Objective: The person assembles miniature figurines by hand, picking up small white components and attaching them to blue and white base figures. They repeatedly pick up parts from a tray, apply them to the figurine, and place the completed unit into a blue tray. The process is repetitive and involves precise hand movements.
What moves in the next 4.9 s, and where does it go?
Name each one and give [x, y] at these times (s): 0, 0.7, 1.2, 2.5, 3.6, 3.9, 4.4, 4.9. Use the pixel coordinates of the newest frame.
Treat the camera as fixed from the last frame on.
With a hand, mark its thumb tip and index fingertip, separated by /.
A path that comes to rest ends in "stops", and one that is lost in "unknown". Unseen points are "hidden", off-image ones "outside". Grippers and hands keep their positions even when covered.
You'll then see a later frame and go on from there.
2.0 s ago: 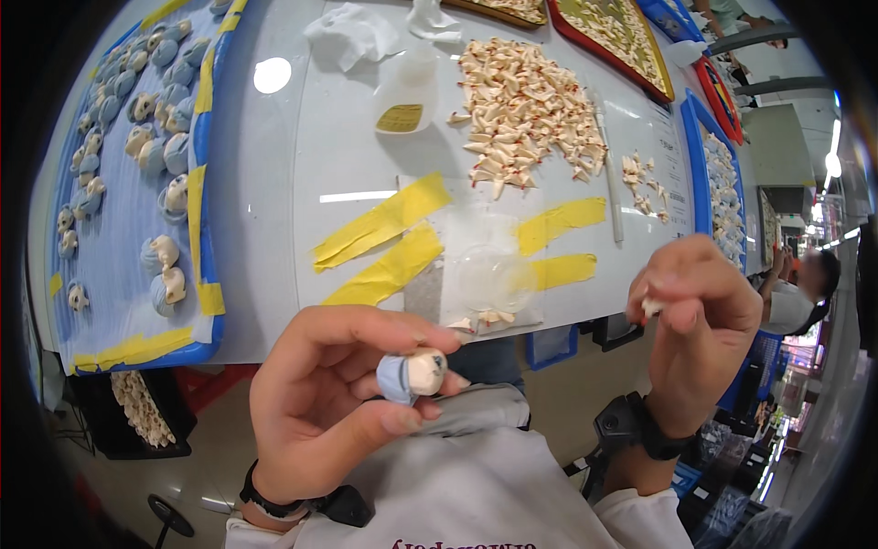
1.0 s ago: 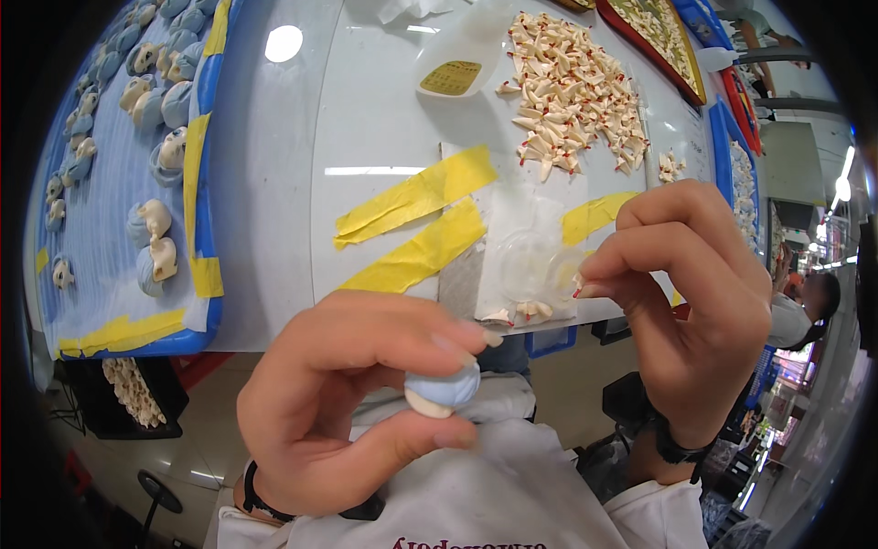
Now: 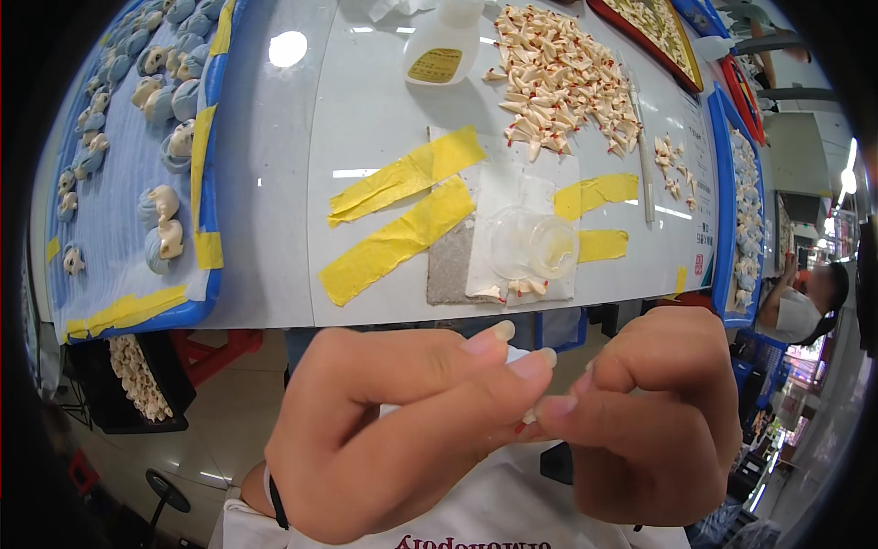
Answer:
blue-haired figurine head: [516, 360] [527, 368] [389, 345] [408, 368] [502, 369] [504, 379] [562, 375] [751, 274]
small pointed cream ear piece: [531, 416] [552, 407] [394, 367] [364, 379] [455, 378] [462, 387] hidden hidden
small pointed cream ear piece: hidden hidden hidden [688, 256] [583, 360] [537, 384] hidden hidden
left hand: [486, 402]/[506, 378] [510, 408]/[522, 382] [431, 380]/[374, 306] [467, 436]/[401, 319] [550, 455]/[481, 300] [546, 445]/[473, 317] [542, 416]/[550, 369] [114, 162]/[126, 103]
right hand: [567, 383]/[564, 405] [561, 385]/[598, 388] [738, 215]/[744, 216] [677, 267]/[701, 253] [571, 403]/[621, 357] [528, 395]/[574, 382] [586, 429]/[630, 290] [746, 280]/[751, 255]

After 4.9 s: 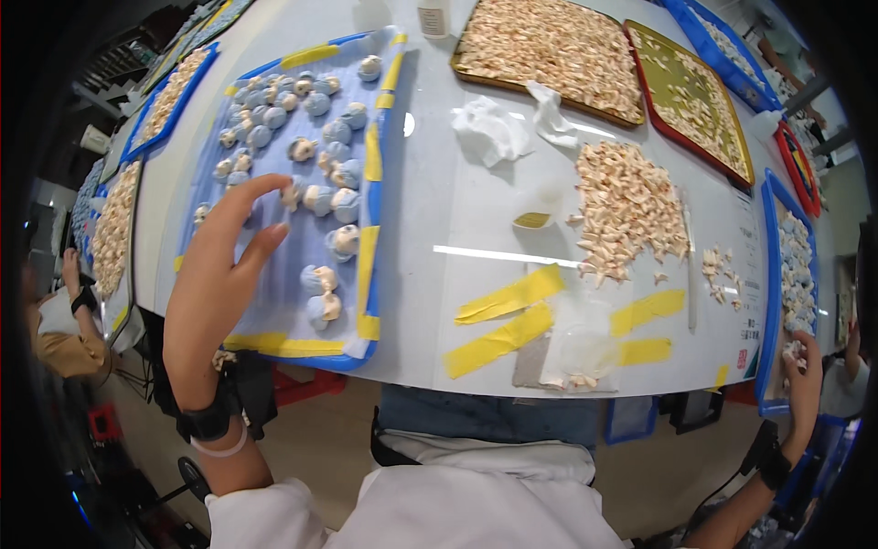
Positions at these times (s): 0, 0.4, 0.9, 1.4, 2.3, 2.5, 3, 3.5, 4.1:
blue-haired figurine head: hidden [284, 225] [405, 440] [511, 414] [482, 392] [488, 393] [489, 411] [508, 415] [537, 422]
small pointed cream ear piece: hidden hidden [725, 265] [730, 370] [698, 327] [690, 327] [678, 373] [645, 361] [623, 424]
left hand: [269, 233]/[279, 188] [271, 259]/[268, 231] [416, 472]/[361, 404] [517, 442]/[492, 377] [488, 404]/[487, 356] [495, 416]/[483, 362] [503, 450]/[481, 382] [520, 444]/[510, 394] [545, 470]/[541, 388]
right hand: [790, 360]/[796, 335] [734, 281]/[734, 263] [734, 269]/[737, 265] [733, 369]/[740, 355] [697, 332]/[709, 322] [689, 335]/[705, 323] [671, 385]/[704, 359] [646, 360]/[670, 345] [607, 422]/[642, 405]

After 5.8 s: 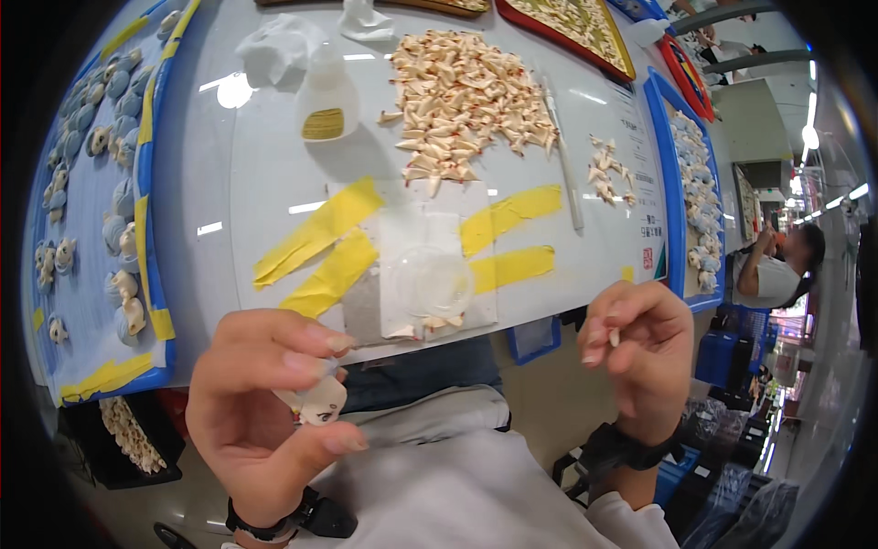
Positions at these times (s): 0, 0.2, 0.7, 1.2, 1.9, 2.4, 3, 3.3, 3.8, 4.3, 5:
blue-haired figurine head: [317, 398] [340, 402] [327, 399] [354, 392] [404, 415] [709, 220] hidden hidden hidden hidden hidden
blue-haired figurine head: [129, 320] [129, 320] [129, 320] [129, 320] [129, 320] [129, 320] [134, 280] [101, 302] [241, 436] [306, 386] [362, 408]
small pointed cream ear piece: [288, 398] [306, 402] [294, 389] [322, 386] hidden hidden hidden hidden hidden hidden hidden
small pointed cream ear piece: [613, 336] [625, 322] [553, 248] [481, 283] [428, 413] hidden hidden hidden hidden hidden hidden
small pointed cream ear piece: hidden hidden hidden hidden hidden hidden hidden [605, 169] [659, 253] [594, 257] [467, 290]
left hand: [370, 430]/[297, 368] [398, 467]/[319, 382] [380, 459]/[316, 362] [411, 457]/[345, 340] [432, 469]/[382, 379] [82, 311]/[54, 249] [153, 332]/[129, 274] [109, 308]/[99, 286] [268, 461]/[224, 350] [331, 411]/[309, 322] [400, 471]/[352, 384]
right hand: [617, 354]/[615, 317] [606, 349]/[613, 309] [545, 262]/[578, 243] [514, 295]/[513, 278] [433, 434]/[455, 407] [716, 222]/[712, 204] [611, 178]/[610, 162] [619, 170]/[626, 161] [660, 256]/[661, 237] [606, 250]/[598, 241] [481, 299]/[516, 263]

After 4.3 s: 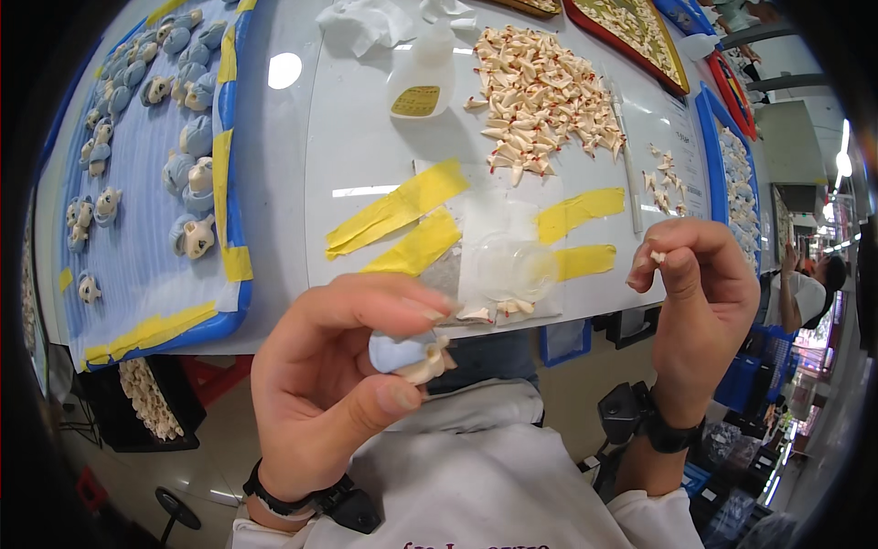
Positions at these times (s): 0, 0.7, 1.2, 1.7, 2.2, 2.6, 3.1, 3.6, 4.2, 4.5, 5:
blue-haired figurine head: [409, 354] [438, 385] [486, 418] [453, 397] [436, 379] [447, 390] [430, 392] [407, 386] [460, 395] [469, 400] [524, 416]
small pointed cream ear piece: [657, 257] [547, 276] [507, 436] [477, 405] [450, 400] [456, 408] [435, 409] [372, 392] [420, 400] [429, 410] hidden
small pointed cream ear piece: hidden hidden hidden hidden hidden [597, 152] [604, 191] [609, 255] [577, 289] [513, 394] hidden
left hand: [422, 384]/[388, 295] [471, 451]/[434, 359] [498, 446]/[482, 379] [485, 435]/[452, 365] [470, 441]/[426, 345] [486, 446]/[438, 354] [477, 460]/[418, 323] [470, 476]/[402, 341] [495, 458]/[444, 342] [516, 465]/[455, 336] [515, 418]/[515, 374]
right hand: [669, 250]/[660, 242] [559, 286]/[596, 253] [505, 427]/[540, 421] [596, 335]/[627, 324] [622, 154]/[623, 141] [616, 156]/[622, 148] [672, 272]/[681, 255] [615, 263]/[636, 249] [582, 292]/[601, 280] [521, 394]/[553, 379] [509, 469]/[547, 308]

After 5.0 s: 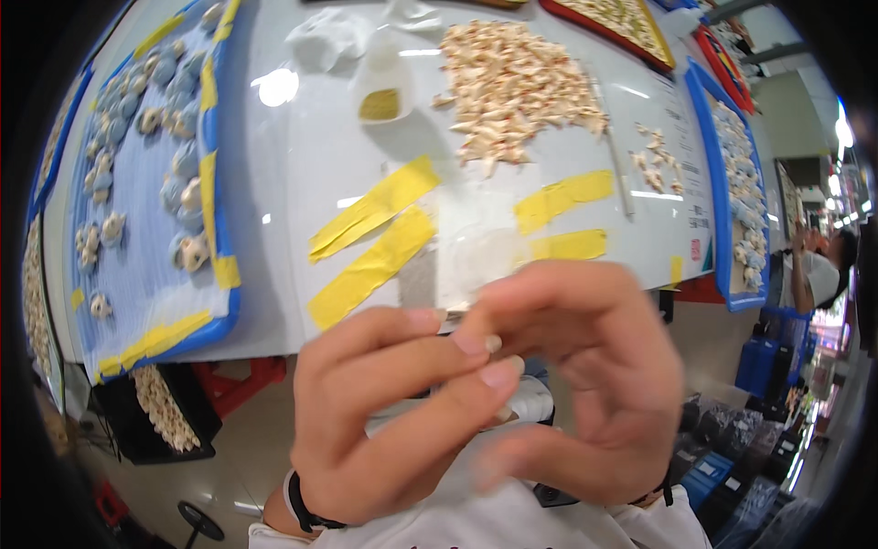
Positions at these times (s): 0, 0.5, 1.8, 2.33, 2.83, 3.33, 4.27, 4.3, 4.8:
blue-haired figurine head: [494, 409] [747, 232] hidden hidden hidden hidden hidden hidden hidden
blue-haired figurine head: [112, 228] [112, 228] [409, 371] [409, 375] [430, 383] [466, 416] [414, 374] [410, 375] [397, 387]
small pointed cream ear piece: hidden hidden [677, 279] [562, 247] [539, 271] [480, 422] [427, 387] [424, 388] [401, 405]
small pointed cream ear piece: hidden hidden hidden hidden hidden hidden [532, 147] [534, 145] [629, 246]
left hand: [497, 412]/[480, 366] [120, 287]/[97, 238] [448, 404]/[382, 323] [436, 408]/[402, 346] [447, 437]/[410, 326] [472, 431]/[447, 386] [451, 421]/[388, 345] [445, 419]/[381, 343] [440, 439]/[378, 353]
right hand: [479, 464]/[508, 296] [747, 231]/[746, 206] [666, 302]/[689, 269] [577, 246]/[586, 222] [560, 277]/[565, 250] [496, 396]/[507, 419] [556, 136]/[555, 123] [560, 135]/[560, 123] [640, 242]/[655, 227]

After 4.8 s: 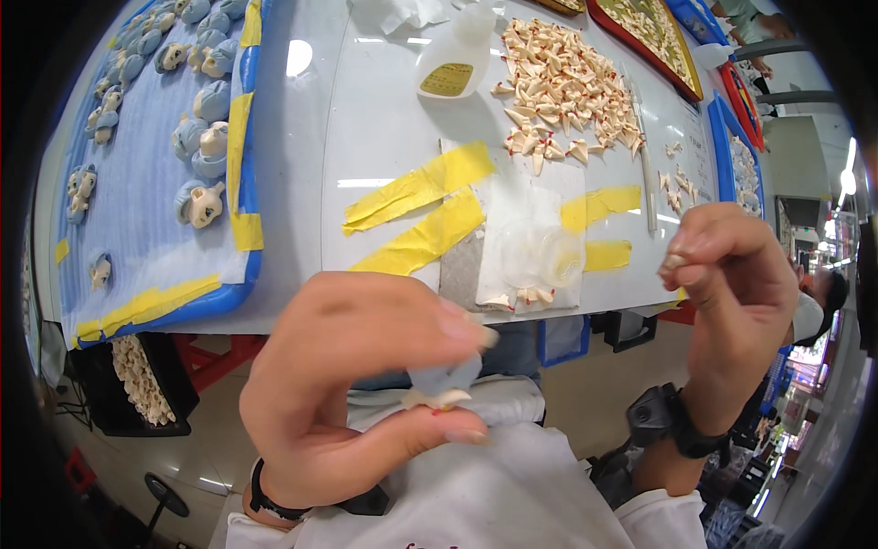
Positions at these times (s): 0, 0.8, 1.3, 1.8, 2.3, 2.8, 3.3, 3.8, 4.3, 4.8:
blue-haired figurine head: [442, 379] [471, 369] [480, 393] [533, 401] [744, 260] hidden hidden hidden hidden hidden
blue-haired figurine head: hidden hidden hidden hidden hidden hidden [132, 233] [234, 374] [412, 359] [413, 356]
small pointed cream ear piece: [449, 398] [431, 357] [441, 397] hidden hidden hidden hidden hidden hidden hidden
small pointed cream ear piece: [672, 262] [629, 297] [514, 404] [542, 416] hidden hidden hidden hidden hidden hidden
small pointed cream ear piece: hidden hidden hidden hidden hidden hidden hidden [705, 193] [711, 293] [576, 260]
left hand: [476, 436]/[442, 340] [511, 461]/[462, 313] [498, 460]/[441, 347] [546, 446]/[526, 368] [106, 228]/[97, 178] [90, 233]/[83, 211] [142, 249]/[138, 213] [267, 442]/[212, 309] [427, 441]/[382, 287] [450, 408]/[377, 291]
right hand: [683, 260]/[696, 249] [603, 323]/[648, 294] [505, 395]/[530, 400] [535, 443]/[557, 342] [743, 262]/[743, 243] [689, 192]/[691, 182] [695, 197]/[694, 183] [718, 200]/[715, 193] [715, 296]/[734, 277] [606, 264]/[613, 238]

